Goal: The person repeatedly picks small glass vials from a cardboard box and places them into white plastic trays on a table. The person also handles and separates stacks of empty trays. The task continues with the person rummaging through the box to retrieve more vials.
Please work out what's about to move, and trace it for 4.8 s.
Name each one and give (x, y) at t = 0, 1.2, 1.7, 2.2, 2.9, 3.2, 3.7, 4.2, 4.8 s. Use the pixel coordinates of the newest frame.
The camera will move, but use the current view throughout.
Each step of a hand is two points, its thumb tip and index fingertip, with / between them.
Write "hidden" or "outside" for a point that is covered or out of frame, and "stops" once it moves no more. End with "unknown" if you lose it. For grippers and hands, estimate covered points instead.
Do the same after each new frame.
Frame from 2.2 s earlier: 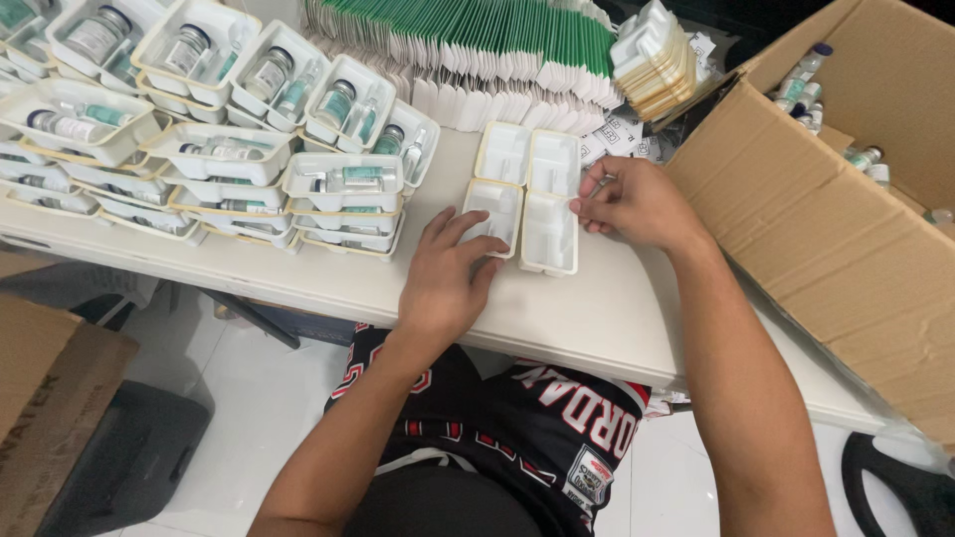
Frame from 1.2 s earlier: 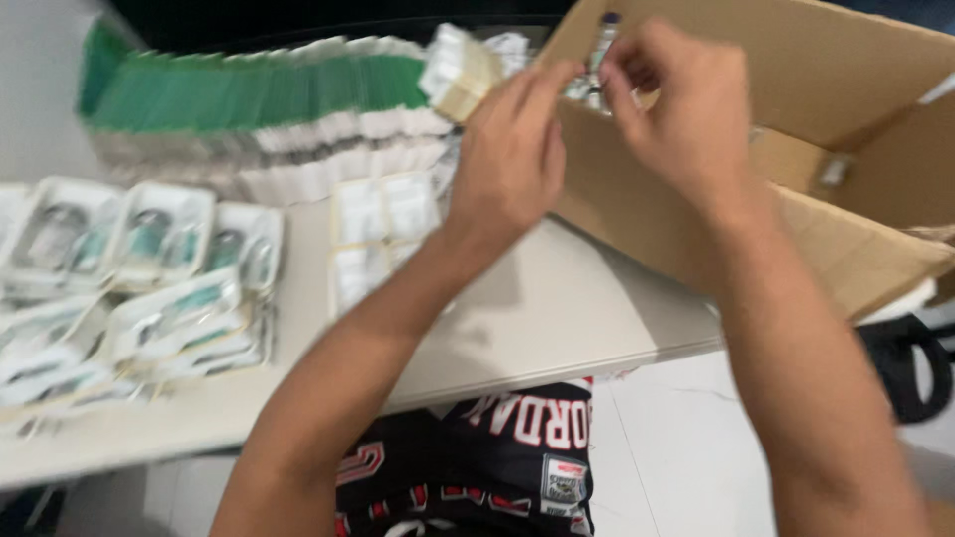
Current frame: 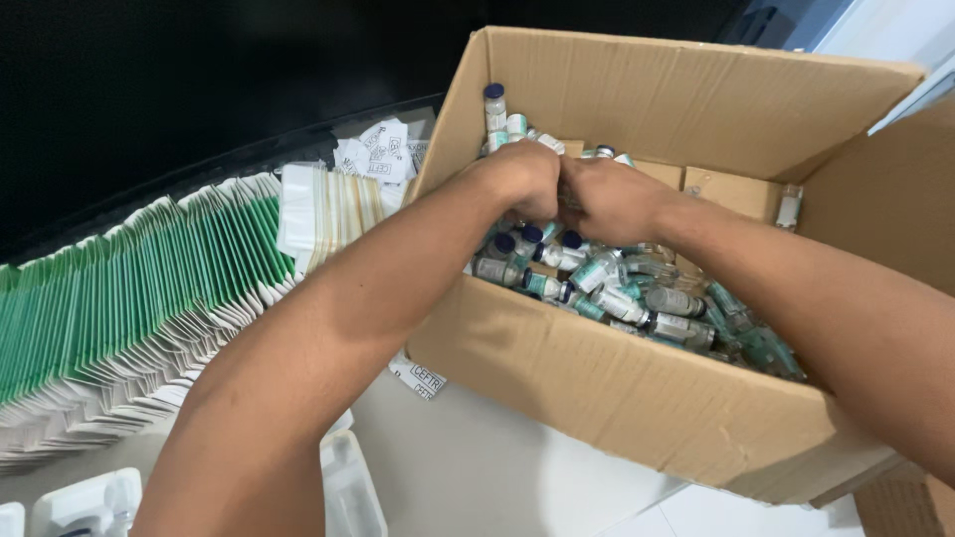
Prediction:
teal-labelled glass vial: (592, 273) (592, 273) (591, 280) (576, 204) outside outside (204, 528) (200, 484) (167, 469)
teal-labelled glass vial: hidden hidden (625, 238) (631, 155) (304, 270) (268, 425) (326, 391) (293, 359) (259, 378)
teal-labelled glass vial: hidden hidden (562, 145) (554, 102) (30, 507) outside outside (192, 520) (161, 523)
left hand: (527, 217)/(523, 207) (528, 252)/(536, 231) (584, 132)/(565, 123) (552, 47)/(558, 90) outside outside outside outside outside
right hand: (565, 219)/(563, 190) (584, 232)/(571, 205) (611, 293)/(614, 267) (605, 216)/(598, 201) outside outside outside outside/(138, 496) outside/(136, 507)

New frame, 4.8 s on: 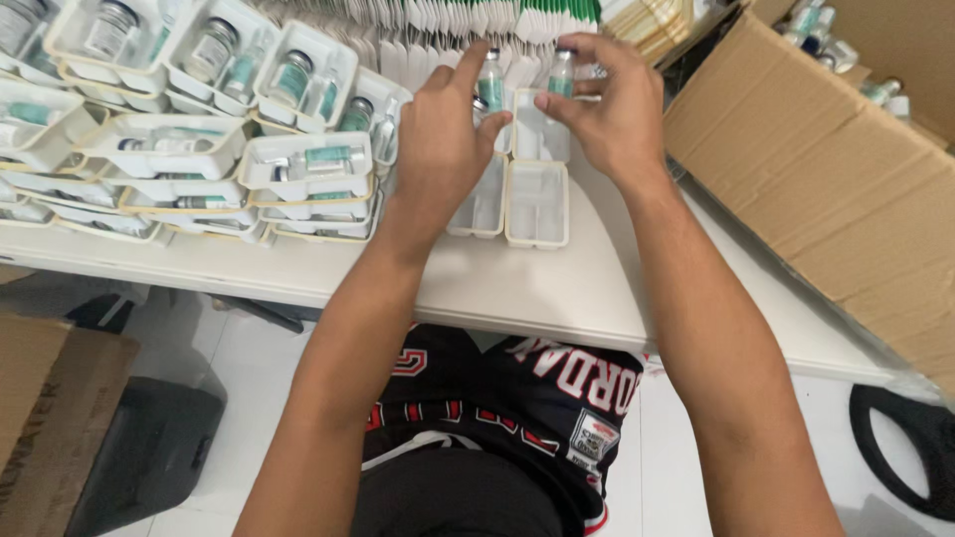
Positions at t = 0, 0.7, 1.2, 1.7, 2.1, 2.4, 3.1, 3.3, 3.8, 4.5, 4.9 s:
teal-labelled glass vial: (491, 84) (483, 120) (481, 116) stops
teal-labelled glass vial: (561, 76) (527, 137) (529, 128) (531, 120) stops
white-labelled glass vial: hidden hidden (525, 122) (525, 211) (523, 196) stops
teal-labelled glass vial: (477, 112) hidden hidden (489, 92) (478, 161) (462, 193) (491, 191) stops
left hand: (507, 120)/(480, 42) (499, 125)/(475, 75) (490, 59)/(471, 74) (502, 111)/(498, 72) (495, 176)/(490, 143) (459, 201)/(472, 187) (830, 108)/(882, 26) outside outside (878, 204)/(873, 204) (901, 218)/(881, 210)
right hand: (543, 101)/(565, 41) (525, 114)/(537, 82) (509, 169)/(516, 92) (524, 208)/(527, 156) (542, 116)/(559, 97) (550, 103)/(571, 91) outside outside outside outside outside

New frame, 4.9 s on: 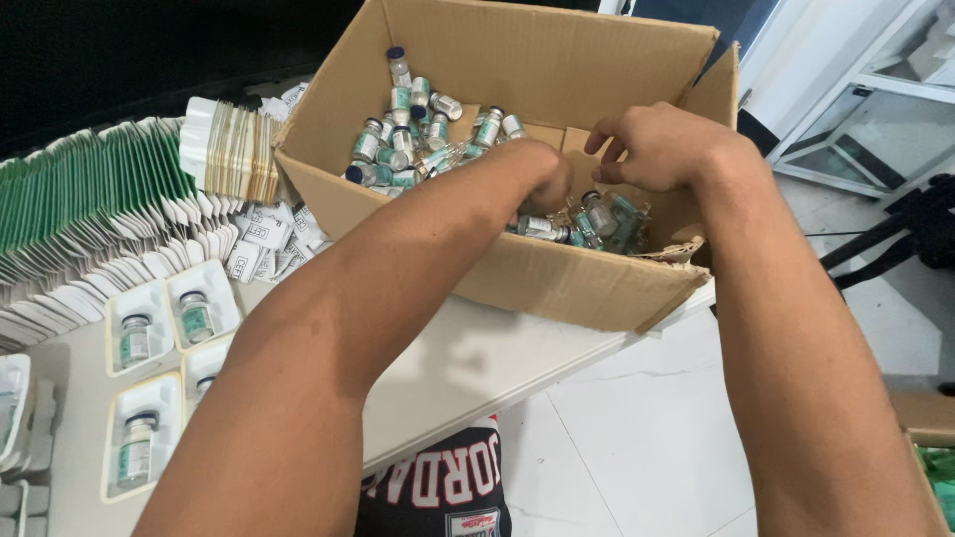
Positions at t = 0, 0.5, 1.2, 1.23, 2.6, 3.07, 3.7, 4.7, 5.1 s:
dark-capped glass vial: (543, 228) (556, 202) (576, 160) (575, 157) (585, 130) (569, 149) (594, 172) stops
teal-labelled glass ampoule: hidden hidden hidden hidden hidden (598, 92) (604, 91) (619, 69) (619, 76)
teal-labelled glass ampoule: hidden hidden hidden hidden hidden hidden (587, 99) (604, 76) (604, 83)
left hand: (543, 214)/(536, 210) (551, 253)/(546, 244) (595, 150)/(582, 161) (594, 143)/(582, 156) (600, 85)/(596, 107) (618, 49)/(615, 83) (587, 16)/(582, 53) (544, 219)/(527, 214) (547, 209)/(539, 207)
right hand: (604, 179)/(598, 144) (599, 176)/(596, 144) (609, 144)/(592, 130) (612, 144)/(594, 127) (607, 151)/(618, 78) (601, 109)/(609, 88) (596, 118)/(623, 117) (617, 93)/(640, 91) (614, 100)/(635, 101)

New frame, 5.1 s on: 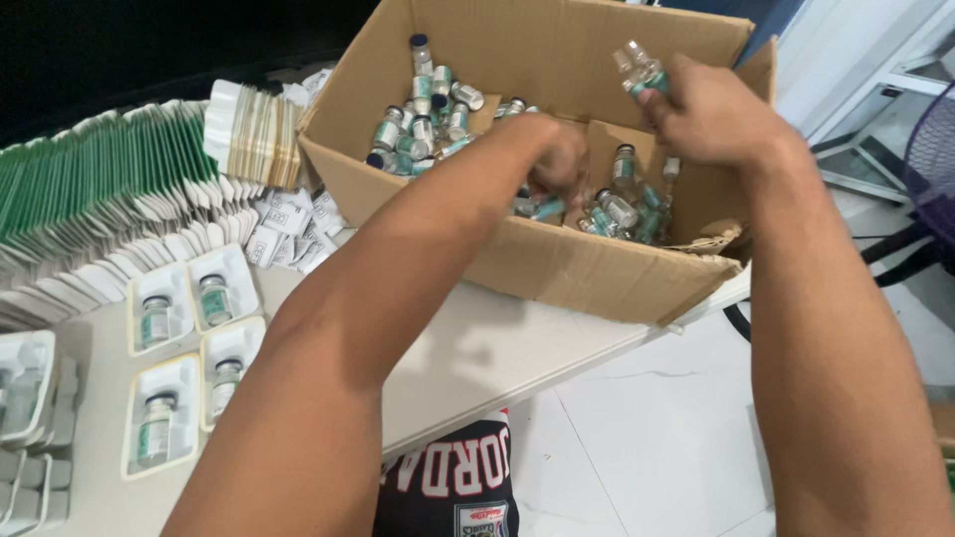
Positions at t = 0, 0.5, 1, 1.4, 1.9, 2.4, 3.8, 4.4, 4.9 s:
white plastic tray: (163, 413) (163, 413) (163, 413) (163, 413) (163, 413) (163, 413) (163, 413) (163, 413) (137, 457)
white plastic tray: (230, 368) (230, 368) (230, 368) (230, 368) (230, 368) (230, 368) (253, 405) (250, 330) (181, 329)
white-labelled glass vial: (225, 386) (225, 386) (225, 386) (225, 386) (225, 386) (225, 386) (225, 386) (242, 340) (172, 339)
teal-labelled glass ampoule: (649, 70) (663, 64) (378, 182) (92, 300) (167, 337) (131, 393) (131, 393) hidden hidden
teal-labelled glass ampoule: (633, 78) (646, 66) hidden hidden hidden (198, 361) (234, 426) (240, 344) (162, 346)
teal-labelled glass ampoule: (548, 209) (612, 77) (309, 58) outside (25, 376) (68, 393) (122, 522) (122, 522) hidden
left hand: (566, 203)/(557, 201) (631, 30)/(623, 39) outside/(368, 9) (77, 302)/(78, 305) (155, 327)/(139, 326) (131, 361)/(141, 351) (141, 383)/(127, 357) (115, 421)/(91, 391) outside/(110, 523)
right hand: (641, 95)/(663, 96) (653, 87)/(655, 78) outside (94, 292)/(120, 287) (167, 341)/(203, 305) (158, 346)/(182, 338) (203, 411)/(234, 387) (218, 311)/(223, 303) (148, 390)/(131, 338)

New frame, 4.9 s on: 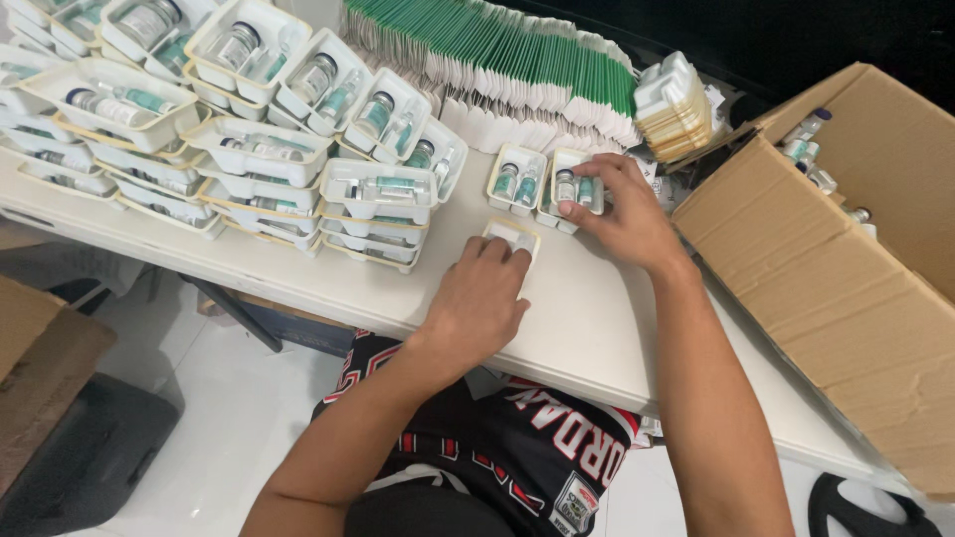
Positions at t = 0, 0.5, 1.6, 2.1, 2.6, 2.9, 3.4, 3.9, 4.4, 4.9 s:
white plastic tray: (515, 178) hidden (483, 164) stops
white plastic tray: (557, 218) (557, 218) (537, 207) (517, 200) stops
white plastic tray: (509, 243) (522, 174) hidden hidden hidden hidden hidden hidden hidden hidden
white plastic tray: (576, 186) (575, 188) (533, 176) (522, 170) stops
teal-labelled glass vial: (506, 180) hidden (471, 166) stops
white-labelled glass vial: (564, 188) (564, 189) (524, 175) stops
teal-labelled glass ampoule: (586, 189) (585, 191) hidden (543, 173) stops
tall stack of empty trays: (673, 107) (673, 107) (673, 107) (688, 87) (685, 90) (674, 50) (634, 58) (642, 61) (657, 48) (679, 53)
short stack of empty trays: hidden hidden hidden hidden hidden (696, 121) (696, 121) (696, 121) (694, 116) (764, 75)
left hand: (525, 306)/(518, 271) (553, 197)/(547, 183) (536, 223)/(555, 179) (667, 159)/(685, 72) (700, 129)/(680, 44) (705, 78)/(655, 12) (662, 86)/(591, 27) (663, 96)/(597, 30) (673, 92)/(624, 10) (687, 100)/(673, 18)
right hand: (563, 209)/(576, 171) (563, 211)/(576, 176) (579, 206)/(573, 178) (762, 117)/(738, 104) (804, 125)/(796, 114) (794, 122)/(788, 118) (645, 158)/(674, 132) (608, 177)/(675, 131) (618, 179)/(666, 142) (653, 155)/(708, 89)

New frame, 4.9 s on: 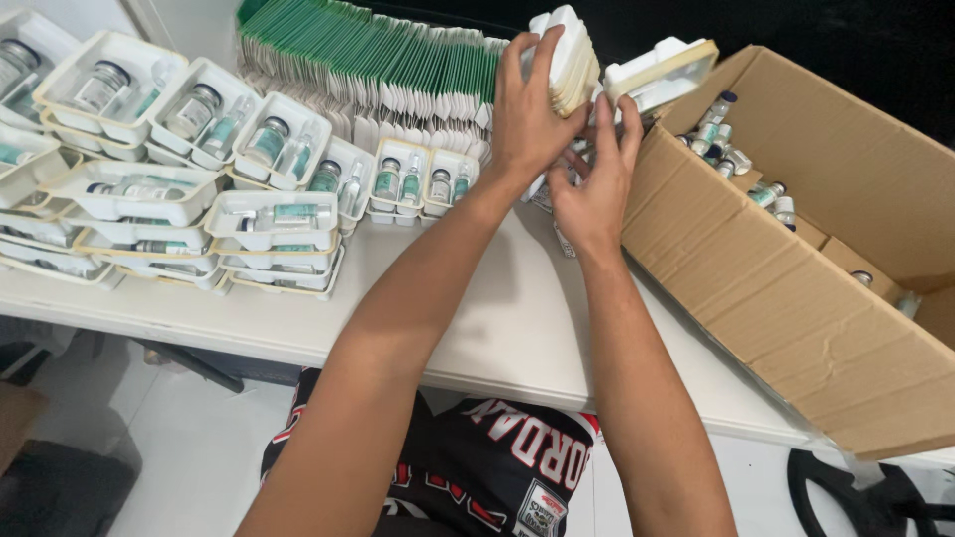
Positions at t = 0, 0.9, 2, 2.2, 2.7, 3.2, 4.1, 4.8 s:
tall stack of empty trays: (567, 60) (576, 135) (576, 135) (576, 135) (576, 135) (576, 135) (576, 135) hidden
short stack of empty trays: (660, 75) (570, 89) (534, 151) (534, 153) (529, 143) (532, 140) (541, 146) (503, 118)
left hand: (587, 104)/(559, 26) (542, 75)/(559, 75) (535, 150)/(525, 114) (536, 152)/(526, 116) (541, 156)/(513, 109) (542, 167)/(518, 107) (557, 171)/(531, 111) (521, 132)/(470, 75)
right hand: (558, 162)/(601, 93) (541, 179)/(534, 148) (542, 161)/(539, 151) (545, 160)/(538, 154) (548, 154)/(540, 158) (557, 160)/(550, 163) (571, 141)/(561, 154) (608, 132)/(599, 141)

